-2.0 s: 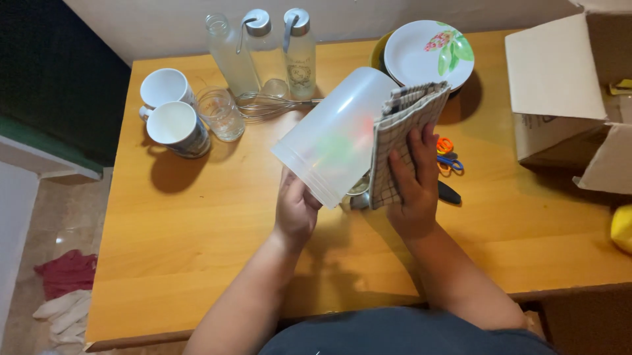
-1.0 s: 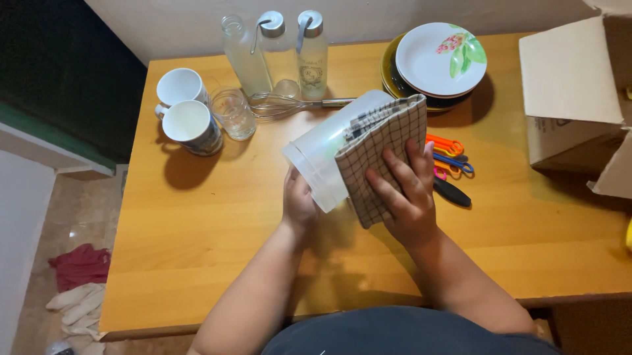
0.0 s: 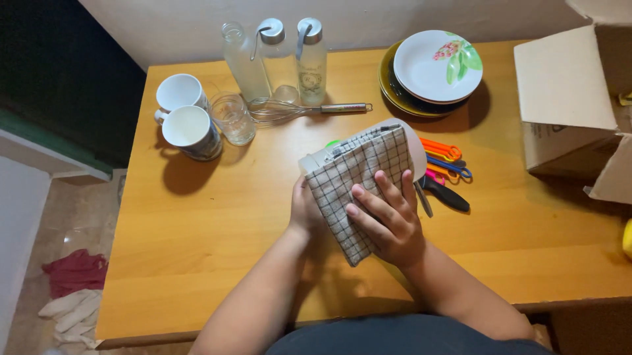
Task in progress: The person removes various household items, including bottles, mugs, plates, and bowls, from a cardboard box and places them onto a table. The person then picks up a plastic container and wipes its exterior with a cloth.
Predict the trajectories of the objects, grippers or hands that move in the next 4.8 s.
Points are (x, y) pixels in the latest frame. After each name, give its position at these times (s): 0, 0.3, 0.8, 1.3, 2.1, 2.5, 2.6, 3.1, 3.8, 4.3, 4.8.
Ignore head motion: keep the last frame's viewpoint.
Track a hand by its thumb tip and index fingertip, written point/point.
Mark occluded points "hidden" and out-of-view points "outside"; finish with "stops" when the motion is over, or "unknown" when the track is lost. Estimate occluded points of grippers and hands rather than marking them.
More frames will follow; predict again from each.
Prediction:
translucent plastic container: (365, 166) (350, 169) (356, 175) (350, 165) (359, 164) (350, 167) (344, 170) (344, 171) (345, 169) (355, 161) (352, 161)
checkered cloth: (360, 187) (394, 160) (383, 176) (375, 172) (363, 189) (373, 180) (388, 167) (380, 176) (386, 167) (372, 172) (367, 177)
left hand: (320, 172)/(325, 170) (313, 172)/(319, 166) (319, 175)/(325, 168) (315, 175)/(320, 173) (317, 177)/(323, 167) (312, 176)/(318, 172) (309, 175)/(317, 171) (310, 177)/(318, 173) (304, 174)/(314, 166) (324, 184)/(320, 162) (311, 175)/(313, 157)
right hand: (361, 216)/(343, 206) (388, 189)/(379, 163) (374, 199)/(363, 185) (375, 205)/(367, 180) (369, 217)/(352, 201) (377, 212)/(365, 190) (387, 197)/(378, 173) (382, 205)/(370, 184) (389, 194)/(383, 163) (379, 196)/(373, 167) (369, 210)/(370, 177)

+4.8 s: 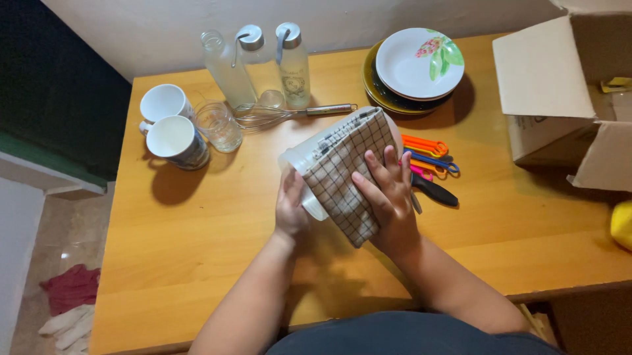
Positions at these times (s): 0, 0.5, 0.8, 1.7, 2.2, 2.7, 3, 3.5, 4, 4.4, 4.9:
translucent plastic container: (339, 160) (333, 167) (347, 161) (335, 159) (327, 149) (320, 160) (330, 155) (331, 162) (326, 155) (348, 163) (333, 175)
checkered cloth: (351, 175) (375, 157) (341, 191) (371, 143) (324, 189) (377, 148) (370, 163) (361, 173) (382, 154) (348, 197) (384, 158)
left hand: (298, 177)/(300, 158) (304, 181)/(306, 161) (309, 179)/(303, 160) (310, 180)/(308, 165) (296, 179)/(296, 165) (296, 181)/(292, 158) (315, 184)/(310, 167) (310, 183)/(306, 174) (311, 186)/(299, 153) (298, 174)/(311, 168) (308, 182)/(303, 157)
right hand: (354, 207)/(353, 174) (381, 182)/(376, 150) (368, 214)/(354, 188) (371, 180)/(375, 136) (336, 210)/(321, 194) (384, 173)/(384, 135) (369, 189)/(359, 165) (361, 195)/(347, 176) (386, 177)/(378, 145) (362, 230)/(336, 217) (393, 185)/(385, 148)

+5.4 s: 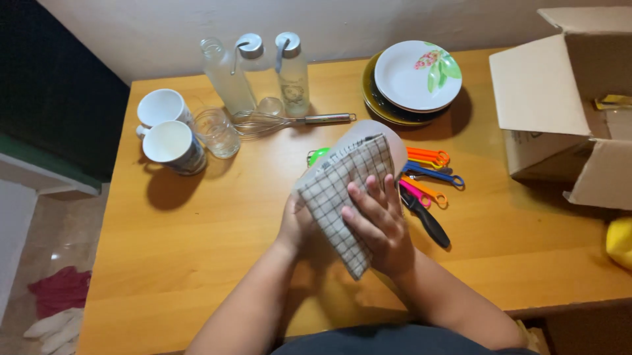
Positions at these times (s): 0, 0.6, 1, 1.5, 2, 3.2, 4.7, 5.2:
translucent plastic container: (352, 172) (331, 183) (339, 168) (336, 180) (330, 174) (334, 188) (353, 169) (317, 172)
checkered cloth: (349, 200) (373, 163) (358, 181) (363, 185) (375, 163) (371, 174) (329, 222) (375, 160)
left hand: (314, 191)/(306, 169) (309, 190)/(302, 165) (304, 187)/(307, 162) (289, 177)/(304, 172) (307, 189)/(302, 161) (306, 186)/(308, 166) (306, 189)/(297, 163) (295, 192)/(288, 166)
right hand: (351, 226)/(341, 207) (377, 189)/(371, 153) (358, 207)/(357, 176) (353, 221)/(359, 186) (371, 188)/(374, 152) (359, 214)/(372, 167) (342, 248)/(329, 231) (379, 192)/(382, 155)

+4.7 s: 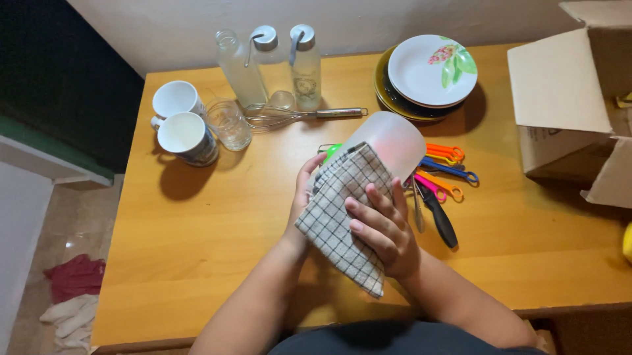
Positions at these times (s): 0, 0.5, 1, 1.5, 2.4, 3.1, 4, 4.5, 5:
translucent plastic container: (370, 163) (334, 164) (356, 159) (341, 166) (357, 159) (344, 163) (327, 166) (359, 165) (344, 165)
checkered cloth: (348, 214) (398, 152) (360, 191) (389, 160) (347, 206) (387, 153) (386, 156) (353, 197) (369, 174)
left hand: (322, 181)/(314, 155) (310, 183)/(305, 158) (319, 178)/(313, 147) (322, 189)/(321, 158) (312, 176)/(310, 151) (325, 183)/(319, 166) (310, 181)/(310, 167) (312, 179)/(319, 164) (319, 188)/(316, 166)
right hand: (359, 240)/(347, 222) (400, 185)/(404, 147) (374, 218)/(367, 190) (392, 189)/(395, 151) (359, 235)/(353, 206) (388, 184)/(396, 142) (392, 185)/(405, 148) (356, 227)/(348, 203) (372, 216)/(368, 180)

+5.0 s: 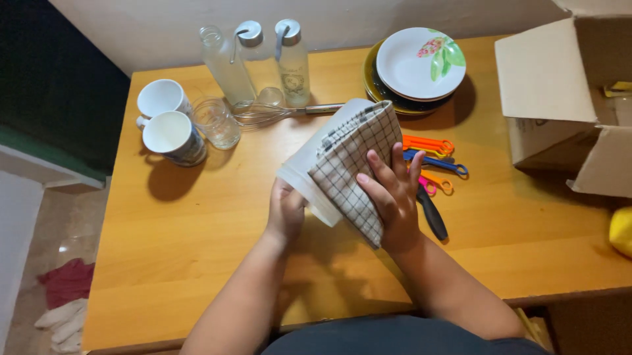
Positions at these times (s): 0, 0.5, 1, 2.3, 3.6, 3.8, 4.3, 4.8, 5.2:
translucent plastic container: (334, 161) (332, 154) (349, 161) (331, 161) (326, 160) (320, 160) (348, 164) (325, 174) (318, 163)
checkered cloth: (357, 168) (364, 162) (344, 188) (357, 177) (376, 158) (386, 152) (339, 202) (375, 163) (364, 172)
left hand: (310, 185)/(306, 163) (316, 188)/(310, 169) (313, 176)/(307, 149) (301, 180)/(290, 159) (288, 176)/(289, 158) (279, 172)/(291, 156) (304, 179)/(300, 156) (300, 183)/(292, 155) (296, 181)/(296, 161)
right hand: (362, 209)/(357, 174) (360, 192)/(359, 163) (353, 225)/(345, 192) (352, 219)/(350, 186) (382, 190)/(375, 154) (392, 179)/(389, 143) (345, 246)/(336, 213) (370, 190)/(374, 153) (361, 203)/(360, 167)

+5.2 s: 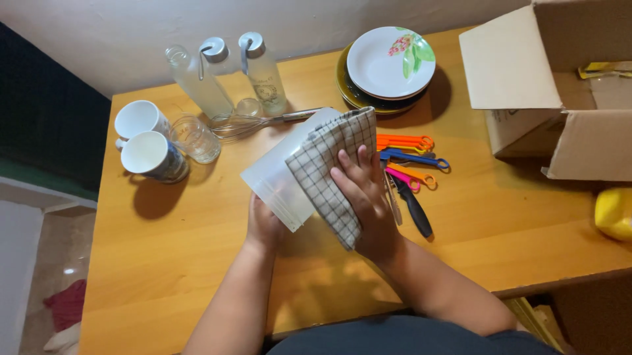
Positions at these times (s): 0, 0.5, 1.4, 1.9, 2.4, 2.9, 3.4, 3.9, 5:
translucent plastic container: (298, 168) (330, 175) (334, 182) (298, 184) (314, 180) (313, 168) (298, 164) (317, 157) (317, 169)
checkered cloth: (336, 173) (324, 195) (305, 221) (326, 169) (318, 189) (323, 187) (342, 160) (319, 211) (306, 219)
left hand: (278, 188)/(276, 168) (289, 183)/(284, 163) (281, 184)/(289, 161) (267, 192)/(276, 181) (269, 189)/(279, 158) (290, 194)/(270, 166) (292, 195)/(274, 167) (283, 191)/(270, 163) (282, 187)/(274, 161)
right hand: (336, 203)/(330, 168) (330, 235)/(321, 196) (322, 240)/(307, 225) (338, 200)/(334, 165) (332, 210)/(323, 181) (332, 221)/(328, 184) (345, 189)/(346, 152) (335, 241)/(324, 205) (323, 247)/(312, 215)

